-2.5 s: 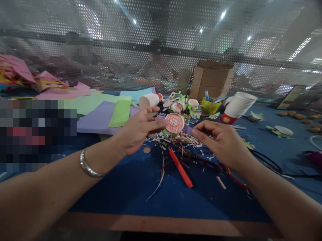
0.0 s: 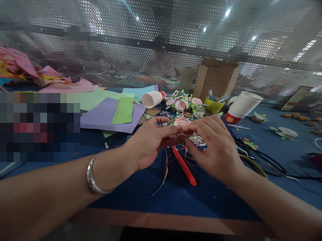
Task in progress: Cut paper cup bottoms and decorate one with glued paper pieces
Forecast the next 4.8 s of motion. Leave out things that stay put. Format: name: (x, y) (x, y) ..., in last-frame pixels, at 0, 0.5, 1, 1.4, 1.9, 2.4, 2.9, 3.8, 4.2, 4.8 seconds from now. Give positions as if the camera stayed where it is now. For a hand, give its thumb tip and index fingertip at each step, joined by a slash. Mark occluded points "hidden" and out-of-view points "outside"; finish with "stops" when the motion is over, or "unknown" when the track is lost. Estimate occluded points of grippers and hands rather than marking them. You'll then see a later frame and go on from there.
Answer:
cup bottom with red grid and paper decorations: (182, 125) (182, 123) (179, 115) (179, 119) (176, 122) (178, 122) (176, 121) (162, 112) (161, 110) (165, 115)
small green paper cutout: hidden hidden (180, 129) (185, 131) (186, 133) (187, 135) (180, 137) (167, 142) stops
blue hot glue gun: (233, 133) (233, 133) (233, 133) (233, 133) (233, 133) (233, 133) (233, 133) (223, 127) (227, 121) (235, 107)
left hand: (182, 127)/(171, 120) (182, 127)/(173, 125) (177, 118)/(174, 115) (186, 125)/(182, 120) (187, 128)/(185, 124) (180, 124)/(182, 121) (177, 121)/(181, 116) (165, 109)/(165, 107) (166, 112)/(163, 109) (167, 116)/(166, 113)
right hand: (186, 136)/(186, 135) (186, 135)/(187, 135) (187, 132)/(189, 136) (188, 131)/(188, 137) (188, 132)/(188, 140) (187, 133)/(189, 141) (188, 135)/(186, 140) (219, 128)/(228, 131) unknown

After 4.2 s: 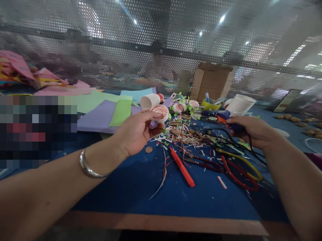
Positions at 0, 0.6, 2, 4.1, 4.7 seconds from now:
cup bottom with red grid and paper decorations: (160, 113) (163, 117) (164, 120) (165, 117) (161, 116)
blue hot glue gun: (223, 123) (230, 109) (212, 126) (220, 125) (221, 127)

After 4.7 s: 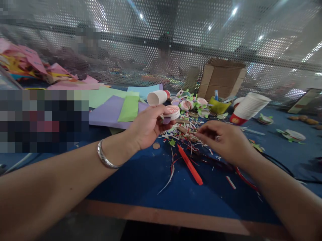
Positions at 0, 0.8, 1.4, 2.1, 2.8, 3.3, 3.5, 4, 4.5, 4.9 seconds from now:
cup bottom with red grid and paper decorations: (172, 112) (165, 110) (177, 115) (183, 121) (183, 121) (183, 119) (184, 118) (185, 117) (186, 116) (187, 115)
small green paper cutout: (172, 143) (170, 144) (189, 125) (191, 121) (191, 122) (192, 121) (191, 119) stops
left hand: (172, 113)/(172, 109) (169, 111)/(170, 108) (176, 122)/(178, 116) (184, 130)/(182, 120) (186, 130)/(182, 119) (187, 128)/(185, 120) (186, 127)/(186, 120) (186, 126)/(187, 119) (186, 126)/(188, 116) (185, 124)/(188, 114)
right hand: (199, 135)/(200, 136) (175, 141)/(171, 143) (190, 125)/(192, 126) (191, 126)/(193, 126) (190, 122)/(191, 125) (191, 120)/(190, 124) (190, 119)/(190, 124) (191, 119)/(190, 124) (192, 117)/(191, 124) (193, 116)/(191, 123)

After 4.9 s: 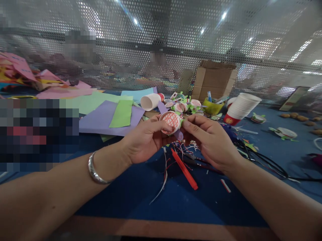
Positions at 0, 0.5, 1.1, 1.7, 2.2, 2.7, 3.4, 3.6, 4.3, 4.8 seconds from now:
cup bottom with red grid and paper decorations: (171, 123) (171, 123) (172, 118) (178, 126) (172, 122) (173, 120) (189, 91) (186, 96) hidden hidden
small green paper cutout: (182, 123) (182, 123) (181, 126) (180, 139) (177, 137) hidden hidden hidden hidden hidden
left hand: (175, 130)/(177, 119) (176, 130)/(175, 119) (174, 125)/(174, 114) (177, 131)/(173, 117) (177, 130)/(171, 120) (175, 125)/(169, 116) (189, 94)/(185, 88) unknown
right hand: (182, 121)/(181, 128) (182, 121)/(183, 129) (187, 117)/(185, 125) (185, 119)/(184, 127) (184, 120)/(182, 127) (184, 133)/(183, 136) (188, 139)/(187, 140) (189, 138)/(188, 140) (184, 142)/(184, 143) (183, 143)/(183, 145)

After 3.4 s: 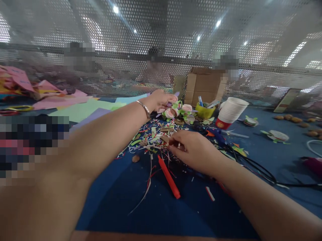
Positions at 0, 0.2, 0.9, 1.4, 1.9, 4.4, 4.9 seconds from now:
stack of red and white paper cups: hidden hidden (144, 109) (146, 110) (144, 101) (149, 98) (149, 98)
right hand: (172, 146)/(171, 148) (173, 145)/(173, 147) (168, 149)/(169, 151) (168, 151)/(169, 152) (167, 151)/(169, 152) (171, 147)/(175, 150) (171, 146)/(174, 149)

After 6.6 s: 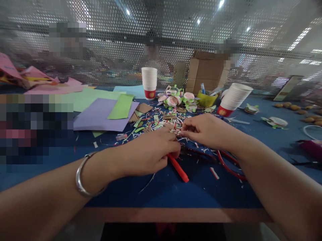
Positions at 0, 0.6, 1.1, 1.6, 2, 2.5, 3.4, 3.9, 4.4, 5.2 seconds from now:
red and white paper cup: hidden hidden hidden hidden hidden hidden (150, 69) (150, 64) (150, 81) (147, 127)
red marker: (177, 167) (166, 159) stops
purple paper sheet: (101, 114) (101, 114) (96, 106) (96, 106) (95, 105) (111, 123) stops
bright green paper strip: (121, 106) (124, 104) (127, 102) (127, 102) (129, 102) (125, 107) stops
left hand: (164, 154)/(174, 159) (146, 113)/(148, 112) (134, 113)/(124, 107) (136, 118)/(127, 106) (133, 113)/(128, 109) (138, 91)/(134, 84) (153, 74)/(149, 70) (155, 63)/(148, 62) unknown
right hand: (180, 133)/(186, 136) (183, 131)/(188, 134) (186, 129)/(190, 132) (185, 130)/(189, 133) (184, 130)/(188, 133) (181, 132)/(185, 134) (183, 132)/(185, 135) (183, 132)/(185, 135) (186, 116)/(185, 117) (175, 117)/(181, 126)

